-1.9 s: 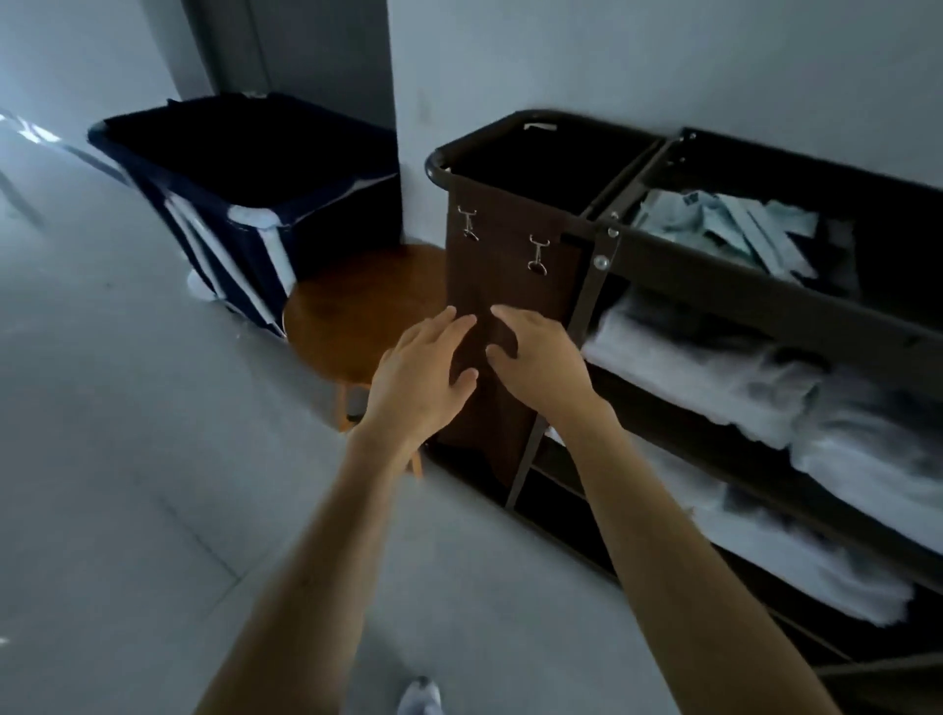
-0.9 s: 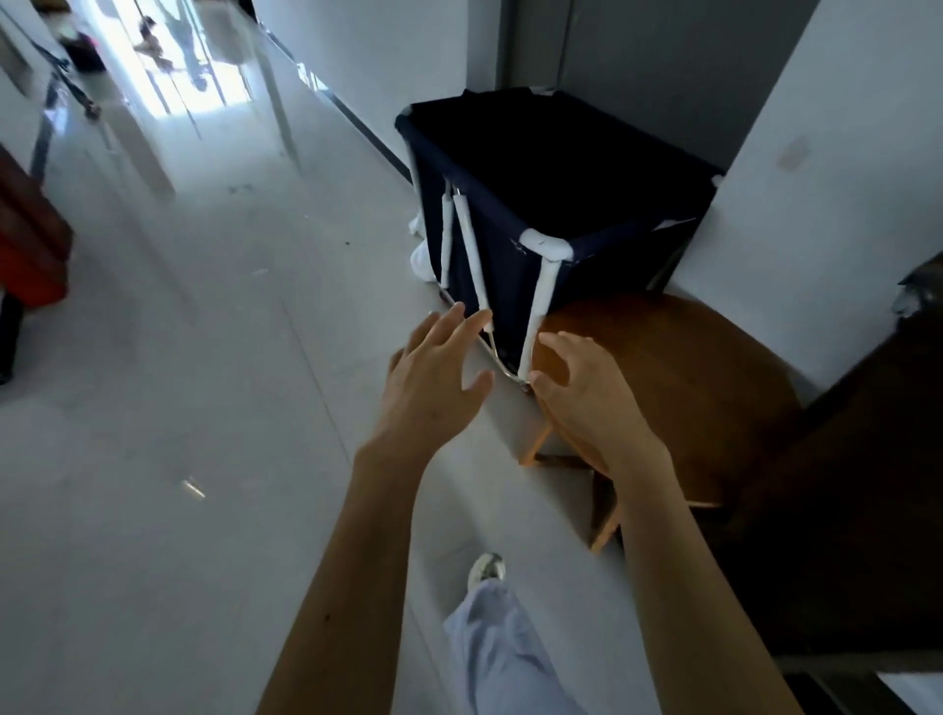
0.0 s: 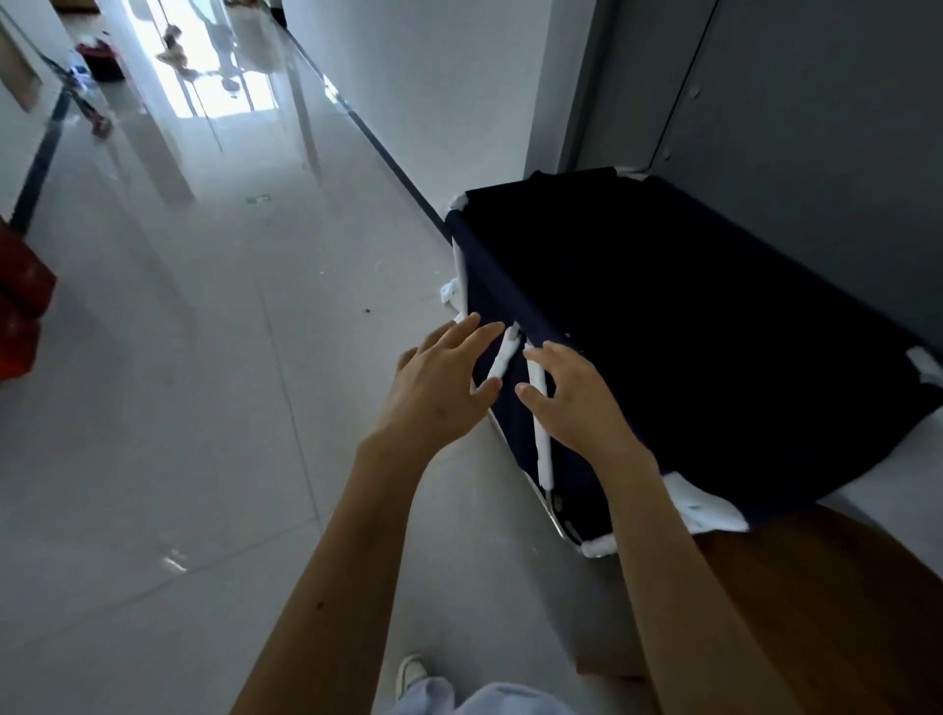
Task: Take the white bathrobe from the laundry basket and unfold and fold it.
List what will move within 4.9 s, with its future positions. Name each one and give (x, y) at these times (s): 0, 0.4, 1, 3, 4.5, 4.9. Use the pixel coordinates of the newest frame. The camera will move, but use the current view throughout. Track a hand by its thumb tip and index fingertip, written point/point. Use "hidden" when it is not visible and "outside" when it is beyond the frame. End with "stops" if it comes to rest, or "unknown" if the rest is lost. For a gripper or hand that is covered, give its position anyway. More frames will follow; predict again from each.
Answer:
white bathrobe: hidden (555, 327) (555, 327) (539, 403) (617, 224) (656, 102)
left hand: (500, 372)/(499, 309) (522, 267)/(530, 231) (575, 207)/(586, 190) (576, 373)/(569, 373) (629, 196)/(631, 196) (737, 30)/(746, 30)
right hand: (518, 381)/(527, 341) (544, 286)/(555, 271) (601, 235)/(611, 235) (564, 389)/(572, 399) (656, 212)/(661, 215) (761, 55)/(797, 50)

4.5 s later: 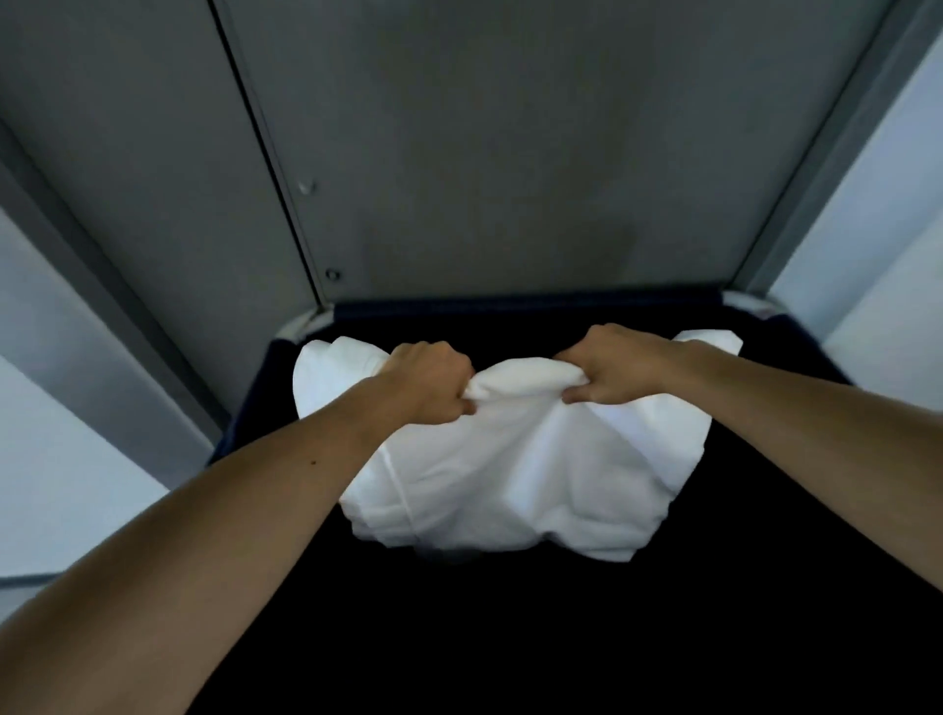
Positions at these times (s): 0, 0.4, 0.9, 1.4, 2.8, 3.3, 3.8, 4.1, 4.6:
white bathrobe: (516, 454) (787, 365) outside hidden outside (755, 601) (734, 634) (776, 588) (845, 598)
left hand: (480, 399)/(463, 387) (790, 30)/(729, 23) unknown
right hand: (558, 393)/(548, 381) outside unknown

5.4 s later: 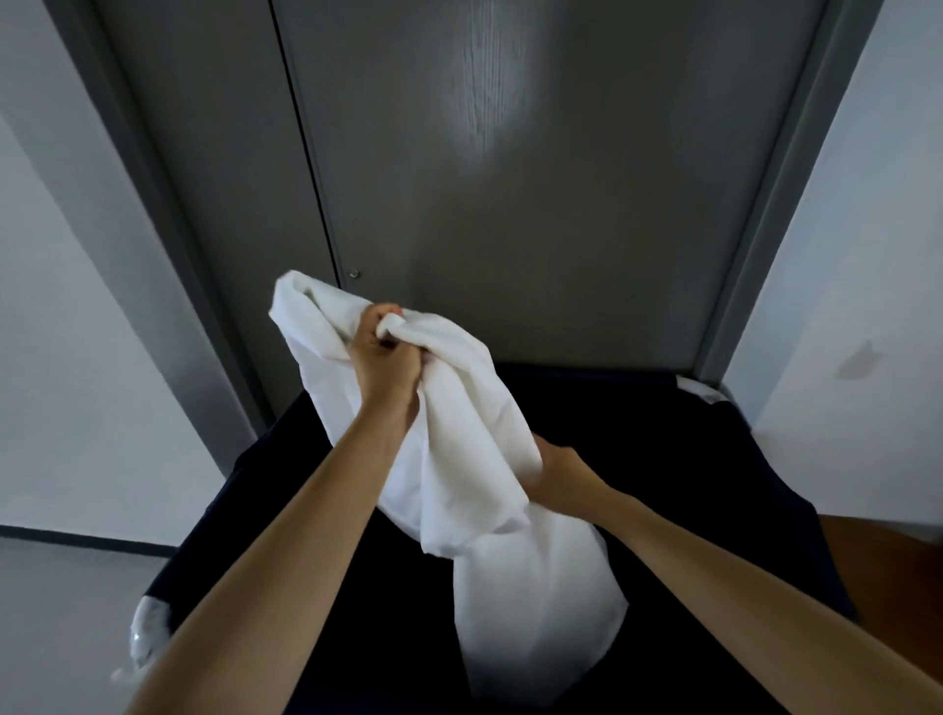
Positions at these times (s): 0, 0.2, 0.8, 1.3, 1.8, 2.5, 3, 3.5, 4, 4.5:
white bathrobe: (471, 472) (458, 473) (493, 529) (501, 522) (521, 525) (531, 536) (495, 536) (480, 517) (522, 533) (512, 543)
left hand: (401, 333)/(407, 319) (389, 318)/(374, 279) (483, 419)/(483, 368) (471, 420)/(484, 400) (443, 414)/(464, 408) (528, 382)/(533, 439) (479, 421)/(479, 428) (469, 407)/(466, 427) (455, 426)/(442, 428) (482, 395)/(493, 389)
right hand: (495, 483)/(505, 450) (514, 441)/(520, 449) (494, 381)/(494, 388) (598, 501)/(599, 488) (530, 372)/(522, 381) (505, 422)/(505, 436) (538, 493)/(541, 465) (569, 420)/(581, 433) (577, 407)/(585, 421) (512, 459)/(523, 465)

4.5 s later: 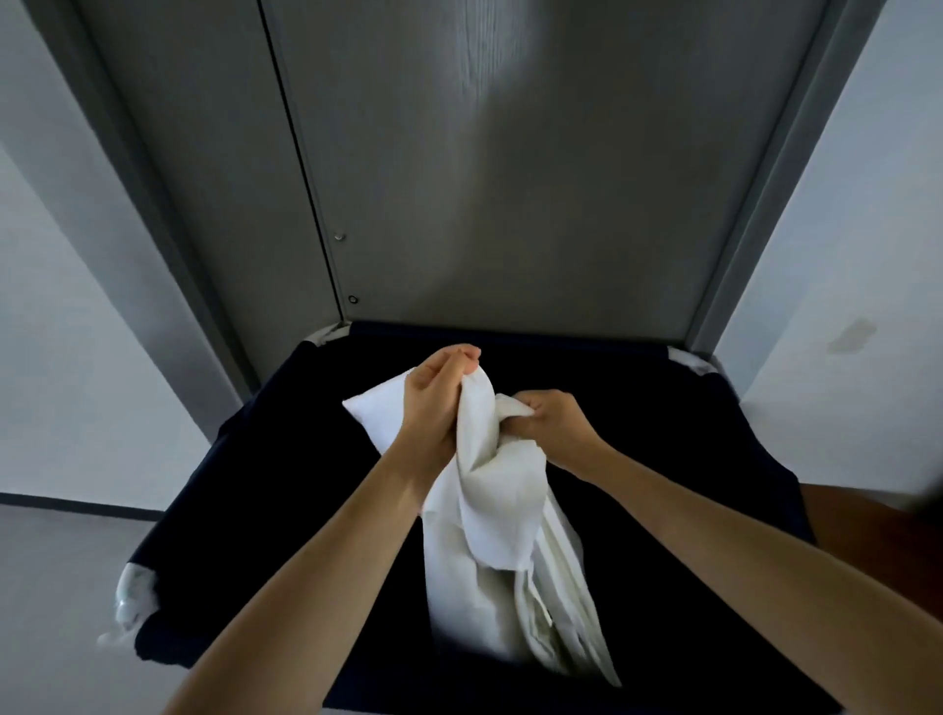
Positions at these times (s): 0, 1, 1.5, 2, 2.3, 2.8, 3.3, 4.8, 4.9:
white bathrobe: (498, 516) (427, 594) (437, 589) (496, 512) (526, 488) (524, 520) (501, 525) (488, 498) (477, 492)
left hand: (470, 366)/(480, 360) (444, 524)/(457, 516) (450, 551)/(432, 552) (444, 448)/(468, 448) (484, 394)/(489, 387) (494, 412)/(499, 406) (478, 400)/(479, 390) (431, 367)/(442, 381) (422, 356)/(420, 378)
right hand: (499, 432)/(510, 438) (442, 500)/(452, 505) (456, 499)/(466, 504) (527, 342)/(525, 346) (522, 331)/(516, 330) (495, 376)/(493, 367) (494, 425)/(500, 390) (512, 473)/(509, 447) (536, 491)/(537, 459)

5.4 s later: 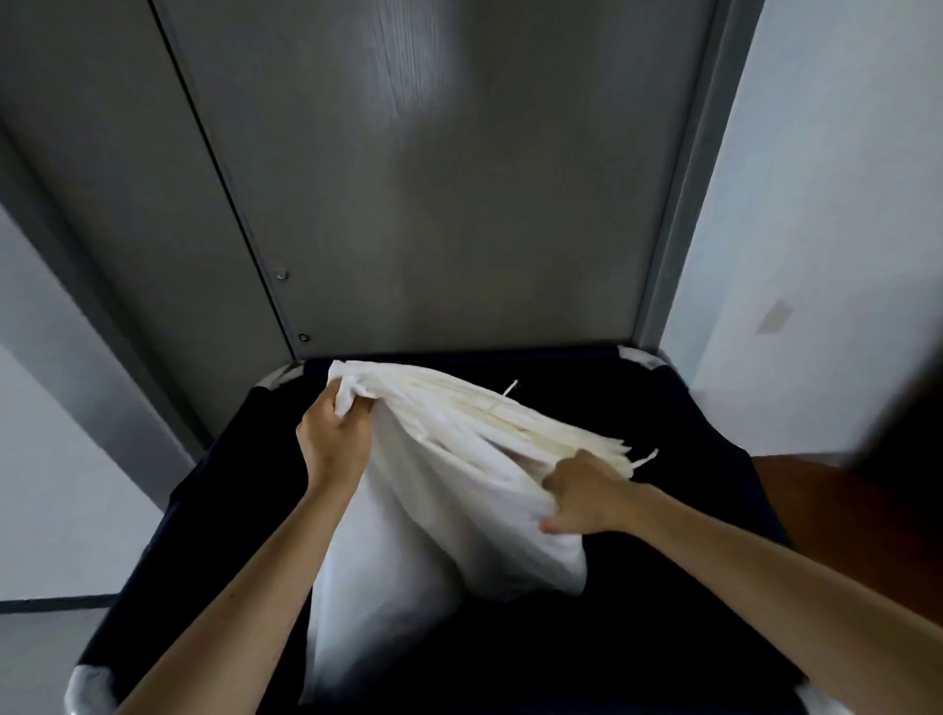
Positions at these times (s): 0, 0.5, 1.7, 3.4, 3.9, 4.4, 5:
white bathrobe: (435, 501) (456, 529) (502, 544) (437, 487) (436, 447) (493, 468) (467, 469)
left hand: (370, 384)/(366, 412) (376, 408)/(371, 433) (463, 399)/(475, 409) (403, 358)/(403, 343) (368, 314)/(368, 298) (445, 406)/(428, 322) (441, 333)/(416, 354)
right hand: (539, 513)/(549, 488) (609, 589)/(604, 561) (489, 484)/(514, 443) (400, 458)/(448, 376) (460, 386)/(465, 384) (483, 362)/(474, 362) (599, 447)/(602, 416)

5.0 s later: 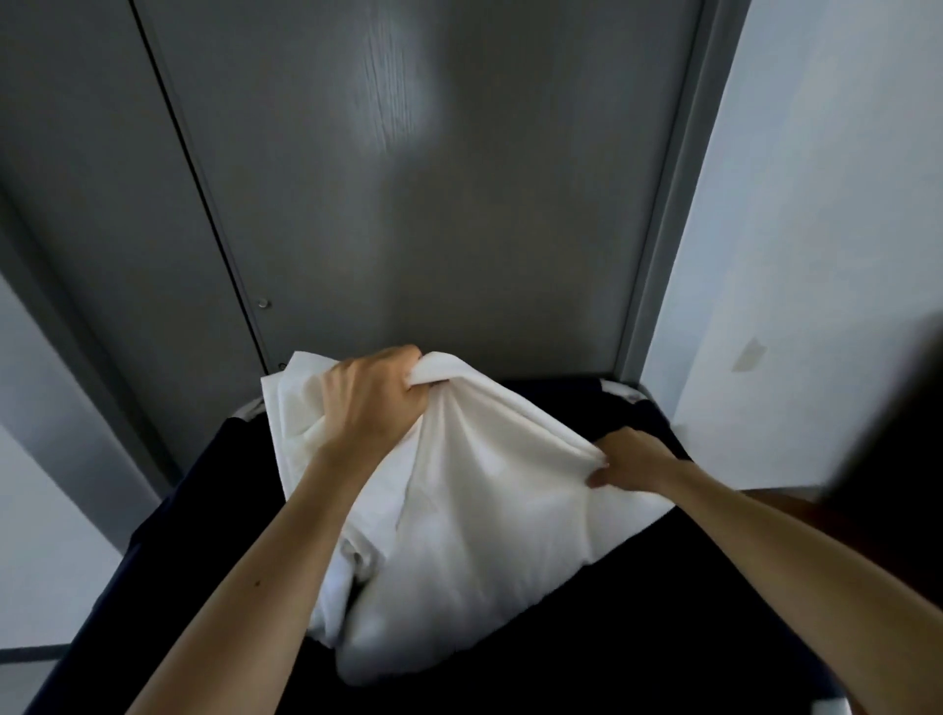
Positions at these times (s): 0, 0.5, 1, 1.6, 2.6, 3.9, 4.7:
white bathrobe: (449, 509) (447, 467) (938, 348) outside outside (930, 698) outside
left hand: (425, 369)/(399, 391) (393, 308)/(376, 345) outside outside outside outside outside
right hand: (582, 483)/(584, 451) (522, 320)/(526, 340) outside outside outside outside outside

